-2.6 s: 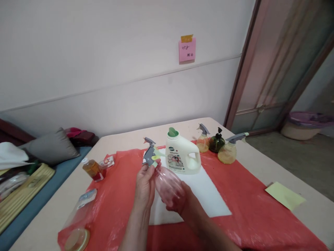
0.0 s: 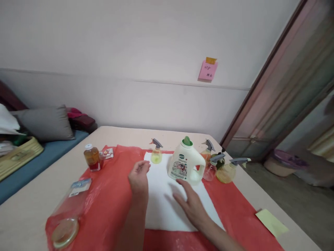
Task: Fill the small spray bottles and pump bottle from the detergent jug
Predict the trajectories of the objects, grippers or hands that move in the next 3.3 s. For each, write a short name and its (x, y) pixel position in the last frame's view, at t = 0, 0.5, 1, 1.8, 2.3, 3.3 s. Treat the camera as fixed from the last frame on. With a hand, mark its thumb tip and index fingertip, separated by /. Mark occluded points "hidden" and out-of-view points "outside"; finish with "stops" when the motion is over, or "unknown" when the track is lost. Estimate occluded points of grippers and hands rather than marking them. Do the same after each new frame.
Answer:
small yellow spray bottle body: (156, 156) (156, 153) (166, 178) (170, 188) (179, 185) (175, 183)
grey spray head with orange nozzle: (157, 143) (157, 143) (161, 161) (156, 165) (121, 166) (161, 176)
left hand: (149, 162)/(148, 163) (132, 159)/(133, 159) (167, 167)/(163, 160) (169, 165)/(166, 167) (125, 156)/(134, 160) (183, 183)/(172, 170)
right hand: (176, 191)/(178, 179) (152, 150)/(157, 147) (159, 179)/(163, 167) (175, 200)/(180, 183) (190, 185)/(186, 179) (191, 184)/(184, 180)

